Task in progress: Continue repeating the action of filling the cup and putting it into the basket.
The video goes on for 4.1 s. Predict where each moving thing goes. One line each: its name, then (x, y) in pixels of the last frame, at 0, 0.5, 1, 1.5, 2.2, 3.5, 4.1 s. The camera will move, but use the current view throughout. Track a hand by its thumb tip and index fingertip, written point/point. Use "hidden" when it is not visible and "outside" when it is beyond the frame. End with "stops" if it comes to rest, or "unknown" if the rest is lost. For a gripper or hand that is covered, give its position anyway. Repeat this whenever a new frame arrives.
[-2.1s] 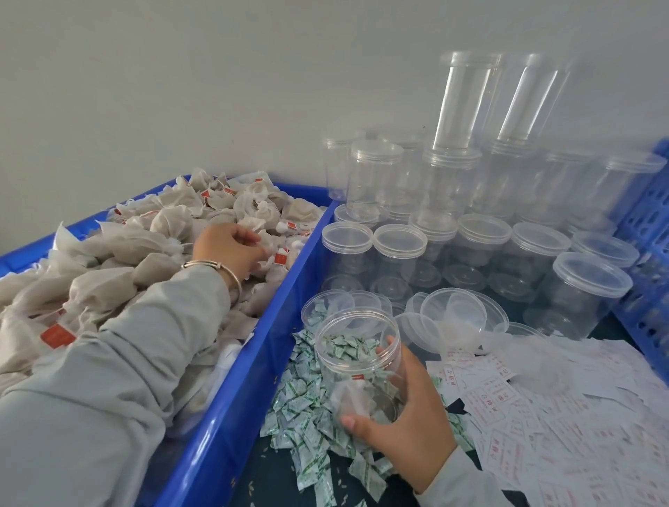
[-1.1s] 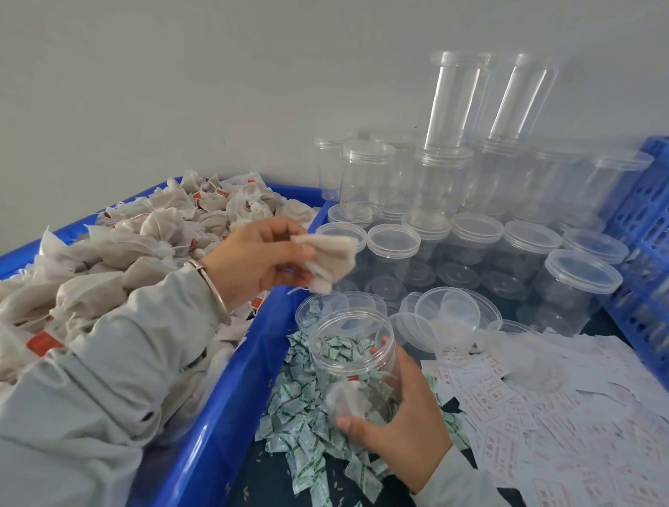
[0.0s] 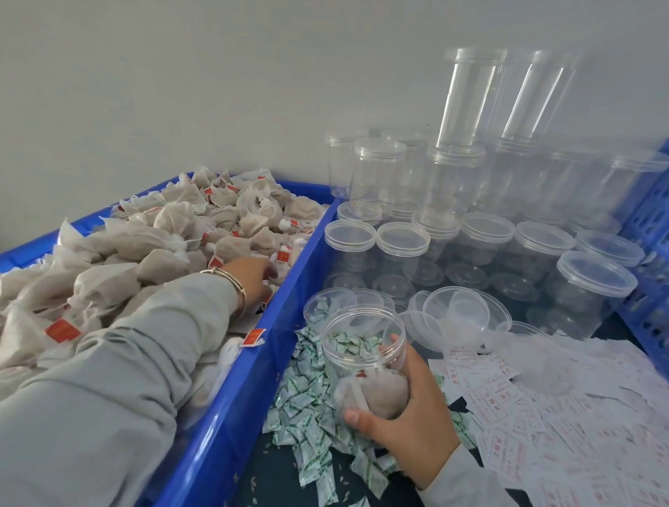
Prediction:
beige tea bag with red tag: hidden hidden hidden (258, 279) (337, 300) (355, 360) (354, 358)

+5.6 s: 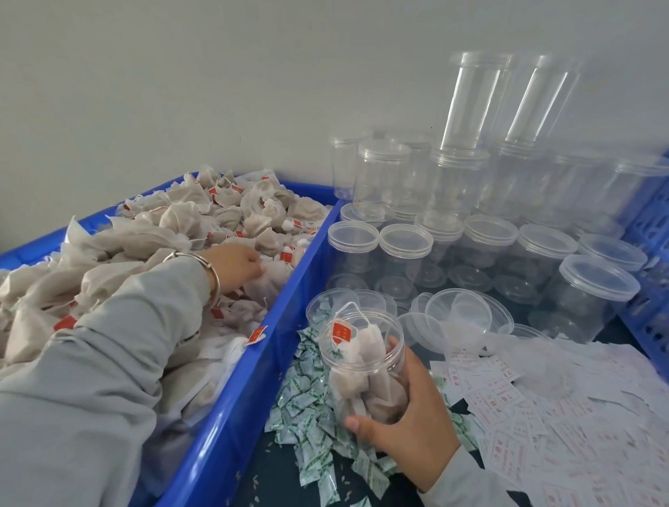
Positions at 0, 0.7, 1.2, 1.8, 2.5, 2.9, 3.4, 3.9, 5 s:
clear plastic jar: (366, 371) (366, 372) (366, 371) (367, 379) (369, 301) (378, 322) (377, 327) (386, 346) (388, 352)
beige tea bag with red tag: (358, 361) (351, 378) hidden hidden hidden hidden hidden hidden hidden
beige tea bag: (268, 280) (353, 324) (359, 362) (366, 398) (361, 290) (372, 311) (371, 316) (381, 338) (387, 341)
small green and white sachet: hidden hidden hidden hidden hidden hidden (389, 388) (432, 300) (410, 342)
left hand: (264, 264)/(257, 276) (349, 300)/(346, 308) (369, 336)/(375, 326) (391, 348)/(394, 346) (393, 327)/(364, 242) (399, 355)/(377, 261) (399, 358)/(377, 267) (402, 386)/(396, 290) (405, 394)/(399, 296)
right hand: (338, 428)/(366, 341) (343, 426)/(371, 345) (337, 429)/(372, 341) (341, 437)/(367, 344) (362, 401)/(371, 356) (362, 394)/(362, 383) (385, 392)/(390, 386) (431, 301)/(431, 304) (492, 378)/(484, 382)

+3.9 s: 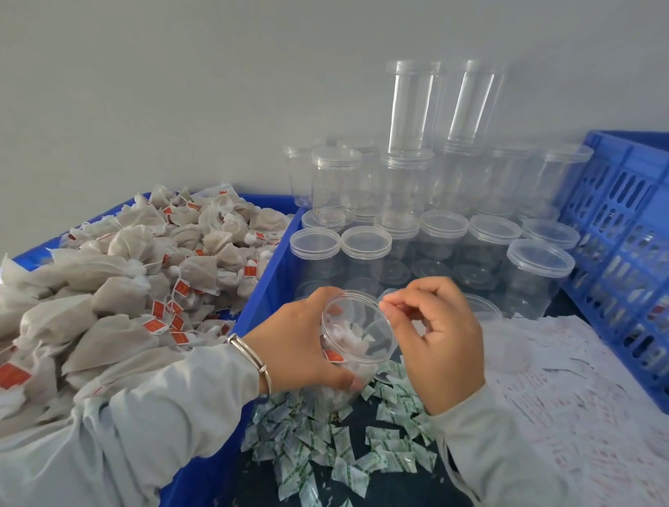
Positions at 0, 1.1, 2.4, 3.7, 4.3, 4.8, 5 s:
clear plastic jar: (351, 347) (349, 352) (350, 355) (555, 243) outside outside outside
small green and white sachet: (389, 298) (372, 341) hidden hidden hidden hidden hidden
white paper slip with red print: hidden (457, 373) (348, 340) (578, 216) hidden hidden hidden
left hand: (368, 384)/(356, 292) (370, 391)/(359, 297) (366, 398)/(368, 305) (581, 281)/(555, 187) (658, 415)/(636, 375) (649, 429)/(627, 383) (647, 428)/(626, 385)
right hand: (388, 299)/(388, 302) (457, 363)/(451, 368) (349, 330)/(338, 307) (607, 243)/(604, 226) outside outside outside

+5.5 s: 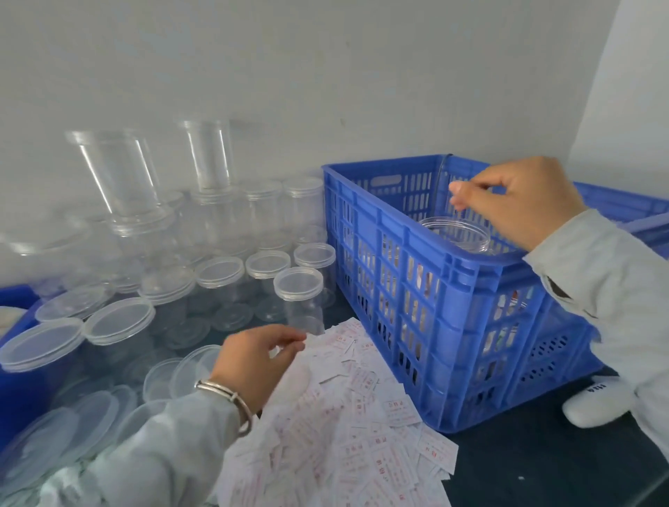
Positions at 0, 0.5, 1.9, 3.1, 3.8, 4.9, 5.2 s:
clear plastic jar: (302, 306) (301, 306) (176, 442) (178, 419) (148, 459) (172, 420) (217, 384)
translucent round lid: (298, 282) (298, 281) (113, 418) (90, 433) (63, 428) hidden hidden
left hand: (301, 344)/(310, 342) (107, 438)/(120, 435) (103, 457)/(98, 381) (88, 412)/(88, 392) (37, 402)/(103, 404) (51, 400)/(72, 402) (53, 403)/(74, 403)
right hand: (450, 182)/(454, 206) (275, 297)/(326, 250) outside/(129, 405) (111, 468)/(142, 386) outside/(92, 411) (73, 497)/(133, 395) (147, 433)/(202, 360)

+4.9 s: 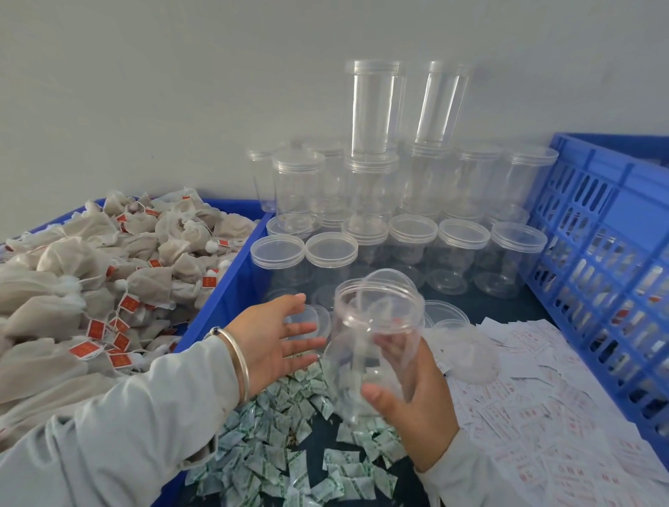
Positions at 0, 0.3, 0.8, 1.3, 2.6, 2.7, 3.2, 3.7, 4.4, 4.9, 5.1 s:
clear plastic jar: (373, 353) (406, 337) (372, 343) (268, 367) (273, 378) (274, 375) (262, 382) (259, 384) (253, 389) stops
beige tea bag with red tag: hidden hidden hidden hidden (262, 322) (254, 336) (261, 415) (254, 419) stops
beige tea bag with red tag: hidden hidden hidden hidden hidden hidden hidden hidden (140, 270) (139, 233) (184, 253)
left hand: (307, 299)/(309, 306) (309, 302)/(314, 308) (253, 263)/(267, 254) (152, 283)/(159, 266) (256, 303)/(255, 311) (256, 316)/(257, 321) outside (31, 274)/(27, 277) (139, 274)/(129, 262) (125, 220)/(128, 222) (166, 232)/(181, 227)
right hand: (350, 390)/(374, 320) (389, 360)/(418, 309) (338, 381)/(380, 309) (228, 414)/(284, 326) (230, 442)/(291, 344) (232, 440)/(296, 341) (217, 461)/(287, 348) (203, 478)/(277, 351) (199, 483)/(273, 352) (211, 478)/(273, 355) (212, 476)/(275, 360)

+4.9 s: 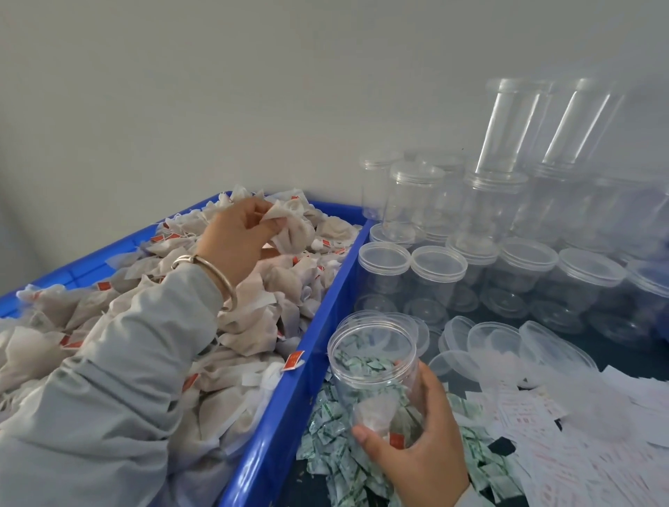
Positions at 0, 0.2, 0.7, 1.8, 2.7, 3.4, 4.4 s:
clear plastic jar: (378, 384) (379, 384) (393, 379) (387, 381) (380, 385) (386, 384) (386, 382)
beige tea bag with red tag: (290, 227) (338, 250) (401, 402) (397, 404) (391, 407) hidden hidden
beige tea bag with red tag: hidden hidden hidden (313, 279) (330, 258) (389, 386) (391, 397)
beige tea bag with red tag: hidden hidden hidden (301, 326) (301, 326) (301, 326) (379, 327)
left hand: (280, 214)/(284, 216) (329, 230)/(338, 227) (358, 276)/(370, 270) (315, 299)/(300, 269) (333, 245)/(345, 235) (313, 260)/(302, 240) (371, 327)/(375, 318)
right hand: (343, 459)/(394, 358) (344, 457)/(397, 363) (351, 436)/(408, 360) (343, 444)/(404, 356) (344, 445)/(401, 366) (350, 441)/(403, 363) (355, 444)/(398, 353)

